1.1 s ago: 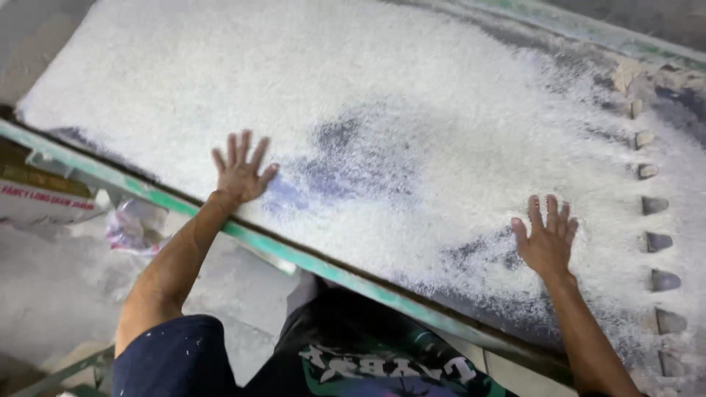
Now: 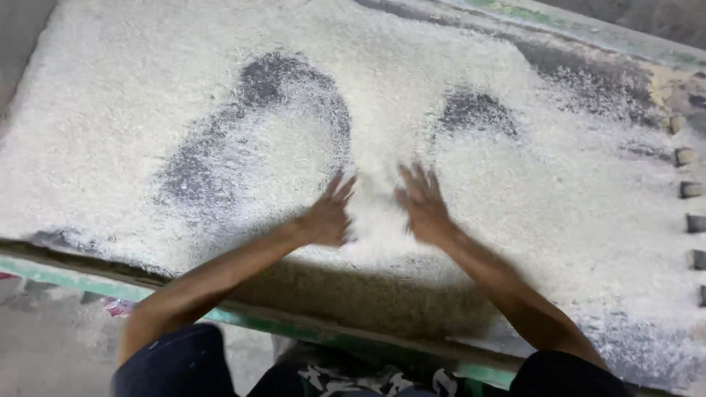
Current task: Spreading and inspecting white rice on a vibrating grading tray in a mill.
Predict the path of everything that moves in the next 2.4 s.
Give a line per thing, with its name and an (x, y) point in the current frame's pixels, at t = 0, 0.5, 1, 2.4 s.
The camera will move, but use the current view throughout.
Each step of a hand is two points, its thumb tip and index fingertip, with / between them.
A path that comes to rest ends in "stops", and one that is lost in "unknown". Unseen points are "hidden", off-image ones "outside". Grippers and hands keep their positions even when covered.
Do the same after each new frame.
white rice grains: (375, 198) (387, 193) (366, 155) (457, 250)
left hand: (355, 241)/(332, 235) (347, 157)/(341, 154) (366, 139)/(363, 109) (430, 306)/(440, 285)
right hand: (414, 213)/(394, 190) (395, 205)/(372, 171) (370, 150)/(382, 125) (462, 299)/(463, 256)

